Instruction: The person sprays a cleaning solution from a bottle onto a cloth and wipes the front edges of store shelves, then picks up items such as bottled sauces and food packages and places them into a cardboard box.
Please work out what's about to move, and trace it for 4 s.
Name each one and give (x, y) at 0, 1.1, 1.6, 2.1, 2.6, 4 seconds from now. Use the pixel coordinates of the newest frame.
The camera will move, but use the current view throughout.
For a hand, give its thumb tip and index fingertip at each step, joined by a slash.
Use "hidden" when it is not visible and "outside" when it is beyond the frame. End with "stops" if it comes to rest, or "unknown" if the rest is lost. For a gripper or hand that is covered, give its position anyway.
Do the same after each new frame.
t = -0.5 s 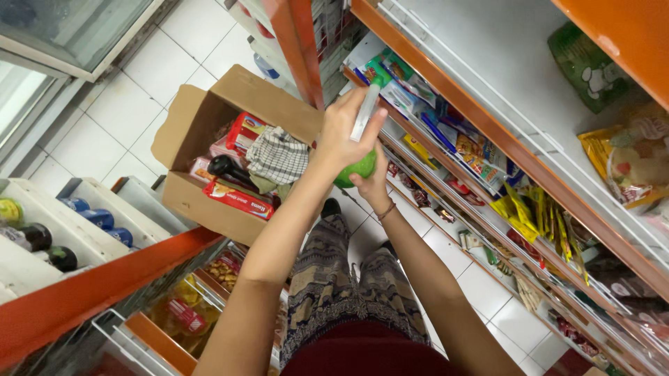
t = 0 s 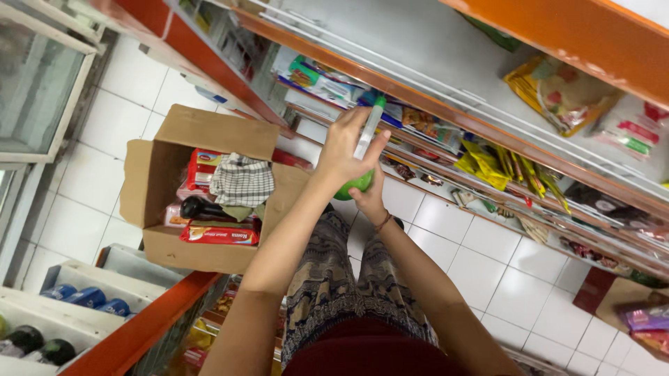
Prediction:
green spray bottle: (359, 165) (565, 227) (593, 237) (471, 179) (293, 144) (219, 116)
left hand: (388, 133)/(377, 110) (641, 230)/(641, 206) outside (506, 182)/(505, 152) (282, 138)/(265, 132) (231, 135)/(217, 131)
right hand: (354, 191)/(364, 152) (528, 241)/(540, 215) (550, 248)/(569, 223) (446, 204)/(463, 159) (300, 164)/(290, 124) (243, 126)/(246, 123)

